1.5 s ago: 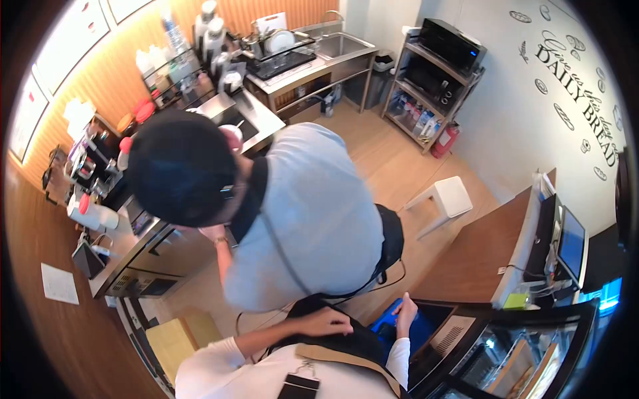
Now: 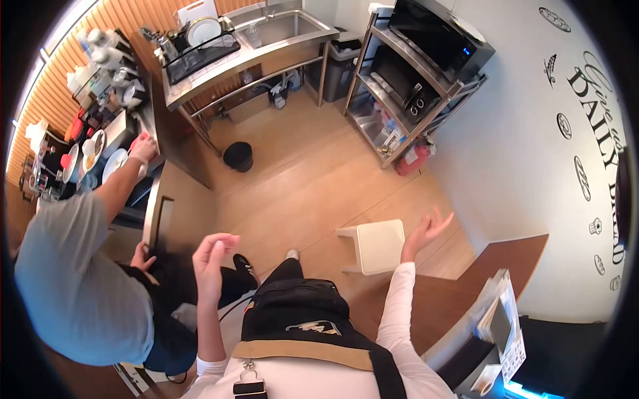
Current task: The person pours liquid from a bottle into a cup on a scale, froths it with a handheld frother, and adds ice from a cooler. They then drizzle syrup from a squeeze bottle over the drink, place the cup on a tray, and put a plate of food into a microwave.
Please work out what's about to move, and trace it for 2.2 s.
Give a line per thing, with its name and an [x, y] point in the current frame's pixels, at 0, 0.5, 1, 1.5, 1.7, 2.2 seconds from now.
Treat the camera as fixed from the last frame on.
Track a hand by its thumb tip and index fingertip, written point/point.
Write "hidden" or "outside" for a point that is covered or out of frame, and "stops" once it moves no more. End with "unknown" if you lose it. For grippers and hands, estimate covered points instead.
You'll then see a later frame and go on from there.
black microwave door: [424, 34] [424, 34] [415, 29] [372, 18] [383, 14] [425, 37]
metal tongs: hidden [458, 17] [459, 19] [459, 21] [463, 23] [456, 1]
left hand: [218, 241]/[229, 238] [274, 57]/[278, 60] [460, 16]/[460, 6] [456, 24]/[451, 18] [461, 27]/[456, 19] outside
right hand: [429, 214]/[451, 214] [445, 41]/[465, 54] [416, 34]/[432, 35] [350, 37]/[352, 39] [366, 31]/[367, 30] [444, 53]/[448, 55]

